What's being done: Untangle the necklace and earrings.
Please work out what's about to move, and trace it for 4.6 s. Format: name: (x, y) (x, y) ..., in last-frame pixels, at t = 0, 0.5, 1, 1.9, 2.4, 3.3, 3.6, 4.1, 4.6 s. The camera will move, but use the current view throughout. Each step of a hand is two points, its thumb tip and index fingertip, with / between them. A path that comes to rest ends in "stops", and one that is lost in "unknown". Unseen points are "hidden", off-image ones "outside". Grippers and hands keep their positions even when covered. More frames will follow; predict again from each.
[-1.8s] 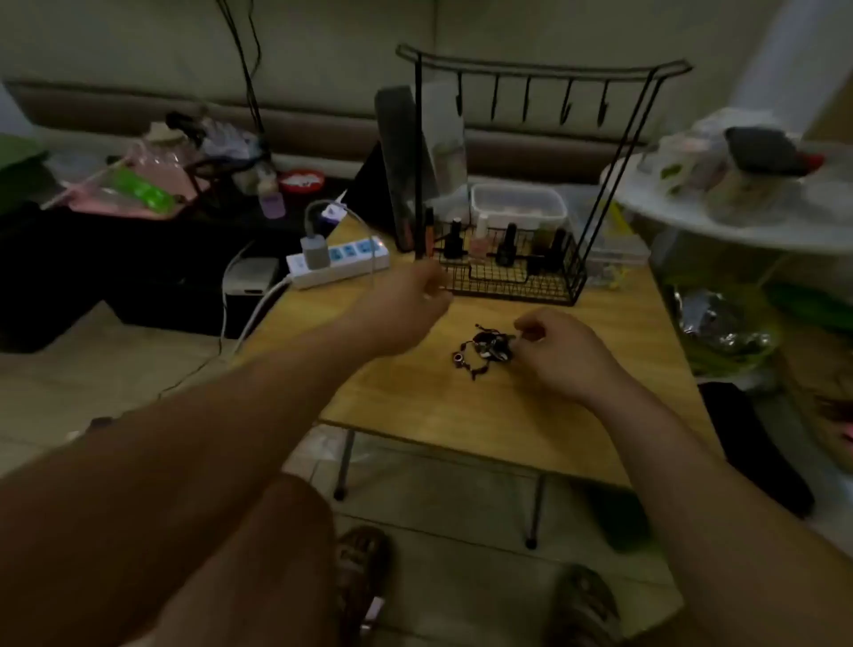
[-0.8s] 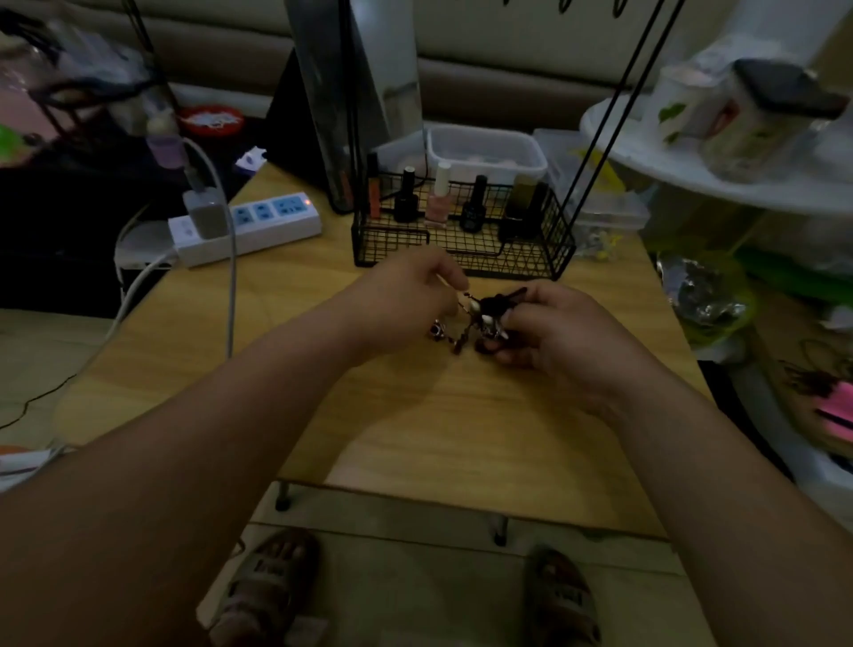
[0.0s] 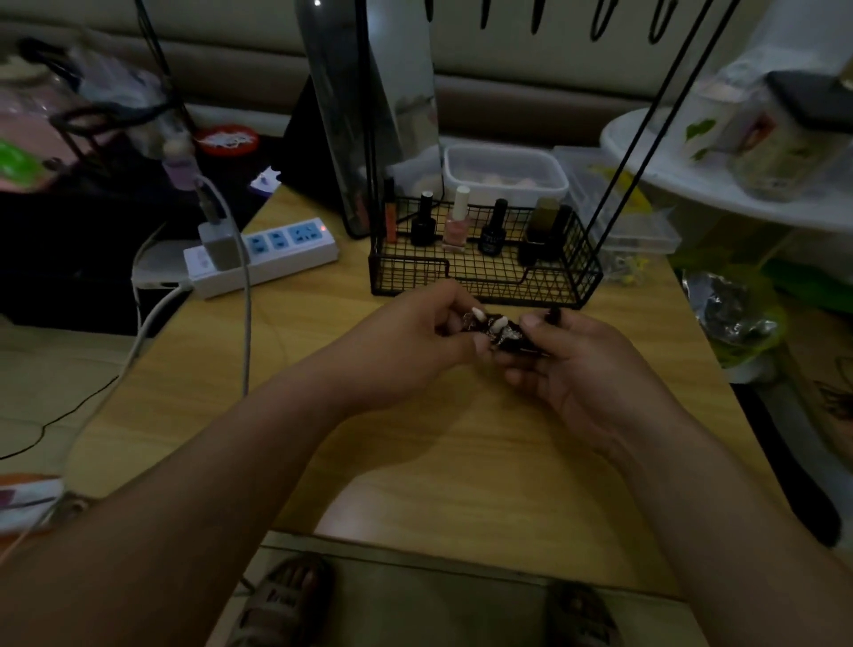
tangled bunch of necklaces and earrings: (504, 334) (519, 338) (520, 370) (489, 375) (475, 365) (477, 371) (479, 372) (484, 373) (488, 377)
left hand: (481, 340)/(486, 324) (469, 331)/(489, 312) (453, 325)/(460, 335) (484, 356)/(474, 352) (468, 342)/(479, 334) (481, 359)/(469, 360) (474, 349)/(466, 360) (464, 331)/(457, 339) (468, 339)/(474, 346)
right hand: (521, 321)/(504, 324) (493, 347)/(490, 333) (523, 369)/(498, 334) (497, 358)/(495, 327) (495, 365)/(486, 334) (491, 368)/(490, 343) (498, 363)/(495, 343) (523, 359)/(510, 344) (513, 356)/(506, 337)

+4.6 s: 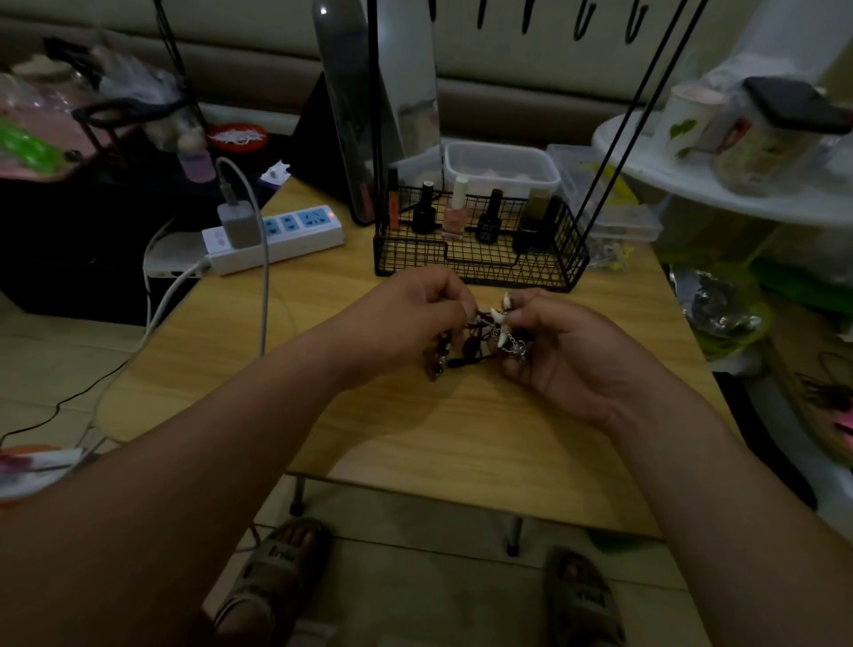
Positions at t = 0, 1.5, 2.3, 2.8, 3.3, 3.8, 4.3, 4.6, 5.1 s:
tangled bunch of necklaces and earrings: (481, 340) (466, 345) (458, 349) (473, 355) (468, 357) (482, 347) (446, 333) (484, 337) (513, 339)
left hand: (464, 308)/(469, 315) (457, 303)/(456, 311) (446, 309)/(455, 297) (485, 328)/(478, 321) (458, 325)/(465, 320) (471, 354)/(471, 323) (456, 293)/(476, 274) (449, 318)/(475, 301) (424, 319)/(425, 321)
right hand: (504, 325)/(499, 307) (502, 302)/(503, 300) (495, 322)/(493, 326) (504, 309)/(501, 317) (510, 317)/(496, 316) (521, 316)/(507, 315) (440, 358)/(445, 328) (483, 334)/(487, 327) (501, 341)/(505, 338)

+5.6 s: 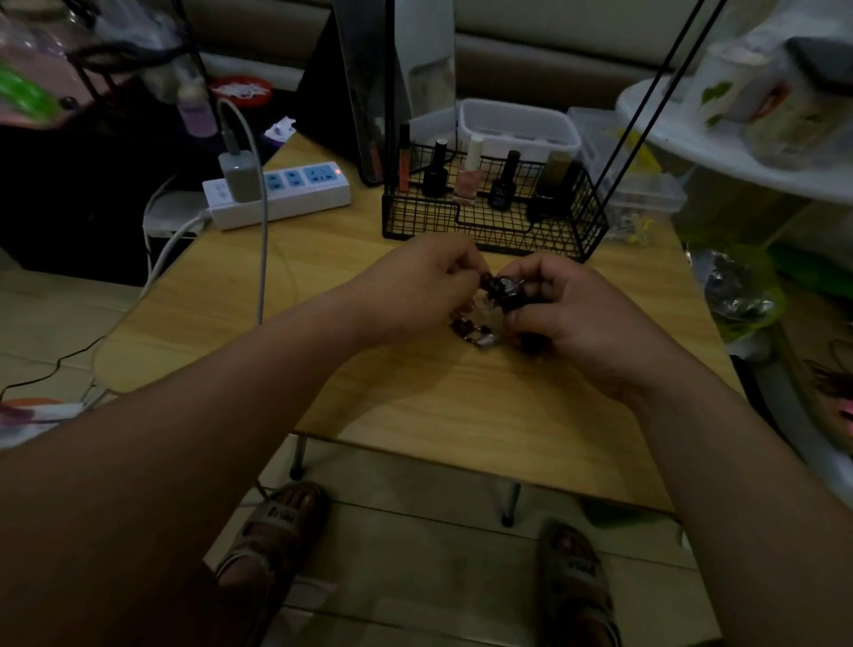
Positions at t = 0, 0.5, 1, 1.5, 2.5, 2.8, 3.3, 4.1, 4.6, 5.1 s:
tangled bunch of necklaces and earrings: (497, 308) (502, 291) (503, 312) (477, 307) (501, 304) (490, 298) (477, 294) (512, 295) (494, 316) (484, 317)
left hand: (475, 276)/(485, 278) (464, 273)/(430, 285) (505, 331)/(502, 294) (479, 264)/(469, 275) (497, 288)/(498, 284) (488, 269)/(481, 278) (481, 283)/(496, 269) (492, 300)/(484, 305) (491, 294)/(498, 274) (477, 277)/(481, 274)
right hand: (507, 325)/(495, 287) (541, 272)/(526, 282) (525, 246)/(521, 292) (527, 274)/(519, 296) (527, 265)/(523, 271) (523, 261)/(519, 272) (490, 295)/(497, 300) (540, 277)/(530, 287) (514, 290)/(510, 272) (508, 304)/(497, 279)

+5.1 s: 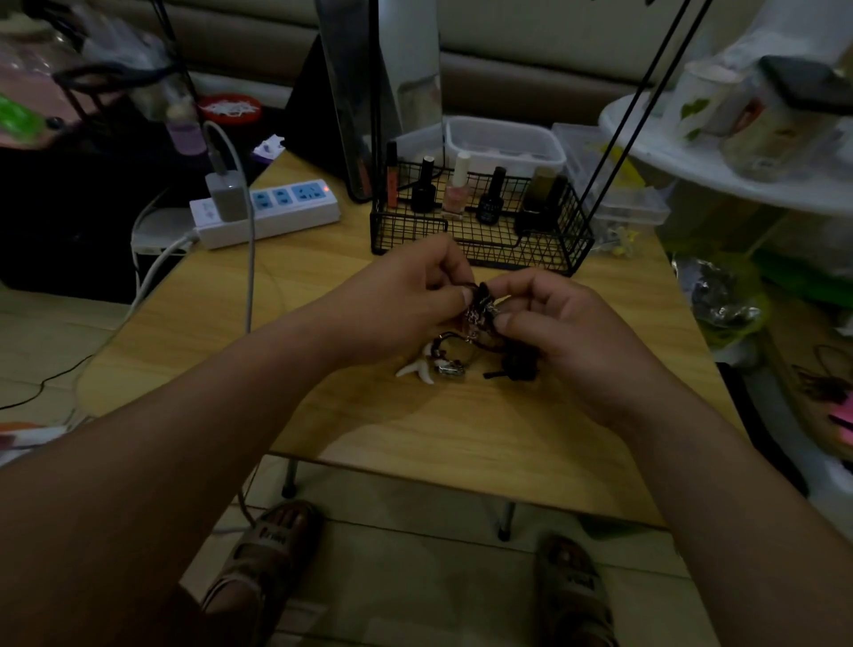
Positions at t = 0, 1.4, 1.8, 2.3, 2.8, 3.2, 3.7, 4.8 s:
tangled bunch of necklaces and earrings: (473, 334) (471, 322) (469, 324) (467, 332) (460, 335) (464, 329) (462, 358) (473, 333)
left hand: (464, 294)/(468, 291) (465, 273)/(468, 278) (470, 268)/(477, 296) (480, 309)/(486, 296) (478, 299)/(492, 303) (469, 283)/(496, 292) (503, 328)/(498, 323) (447, 245)/(453, 252)
right hand: (496, 320)/(485, 296) (494, 321)/(507, 312) (493, 314)/(506, 299) (514, 301)/(510, 285) (557, 276)/(546, 260) (502, 305)/(504, 289) (511, 275)/(508, 273) (514, 310)/(507, 282)

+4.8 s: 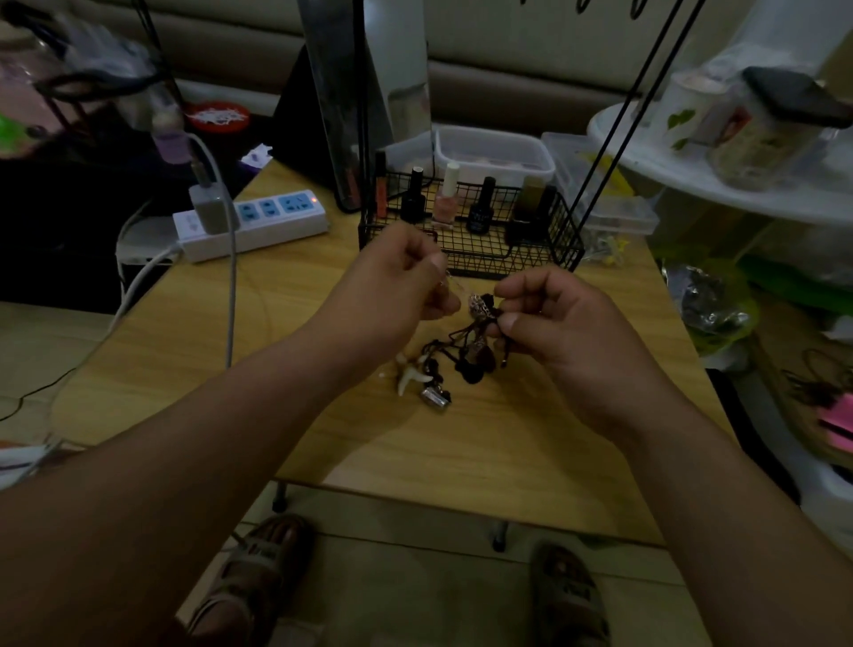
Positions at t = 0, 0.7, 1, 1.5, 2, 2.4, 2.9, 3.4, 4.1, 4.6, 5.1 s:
tangled bunch of necklaces and earrings: (464, 347) (464, 347) (464, 350) (463, 353) (496, 289) (494, 281) (492, 316) (485, 286) (479, 325) (472, 346) (488, 353)
left hand: (436, 258)/(442, 266) (477, 309)/(481, 322) (472, 304)/(475, 319) (453, 291)/(461, 292) (482, 327)/(498, 276) (459, 316)/(482, 325) (481, 267)/(466, 295) (449, 192)/(448, 229) (476, 342)/(473, 325) (466, 334)/(477, 312) (475, 334)/(479, 323)
right hand: (505, 323)/(498, 296) (518, 311)/(512, 274) (486, 329)/(482, 307) (475, 343)/(482, 318) (519, 263)/(504, 242) (552, 248)/(539, 222) (529, 303)/(498, 296) (487, 329)/(473, 320) (491, 306)/(485, 309) stops

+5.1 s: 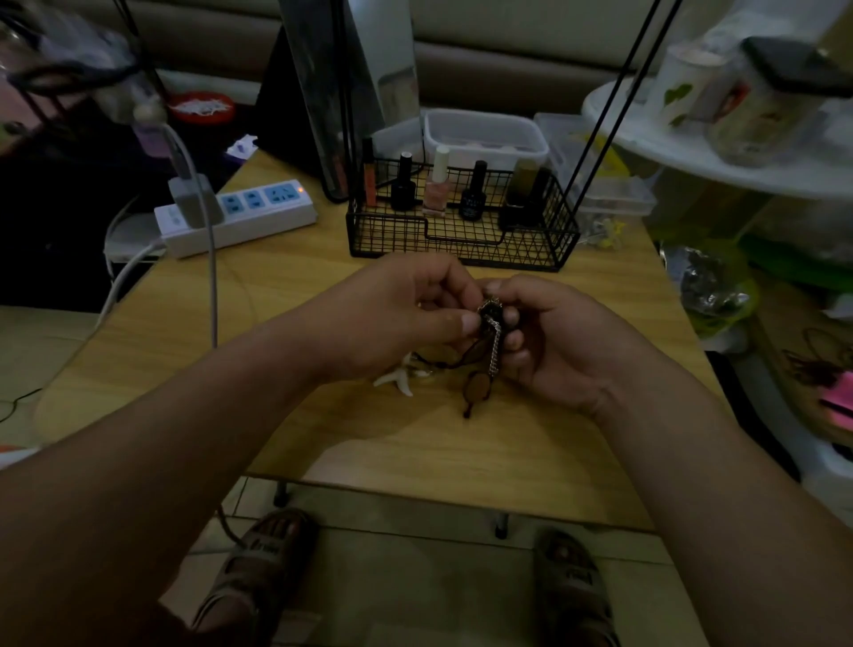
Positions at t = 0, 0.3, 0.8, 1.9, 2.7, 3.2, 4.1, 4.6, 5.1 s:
tangled bunch of necklaces and earrings: (481, 343) (475, 346) (463, 353) (442, 343) (449, 344) (450, 347) (458, 340) (450, 340) (460, 339)
left hand: (467, 324)/(471, 312) (467, 326)/(470, 319) (464, 316)/(460, 315) (455, 298)/(453, 300) (464, 303)/(456, 314) (456, 309)/(446, 303) (457, 304)/(447, 315) (451, 301)/(455, 296) (453, 318)/(455, 319)
right hand: (483, 296)/(474, 297) (477, 297)/(459, 298) (477, 313)/(477, 313) (460, 317)/(475, 320) (475, 318)/(481, 322) (467, 323)/(481, 331) (478, 310)/(479, 314) (468, 332)/(465, 305) (490, 336)/(466, 295)

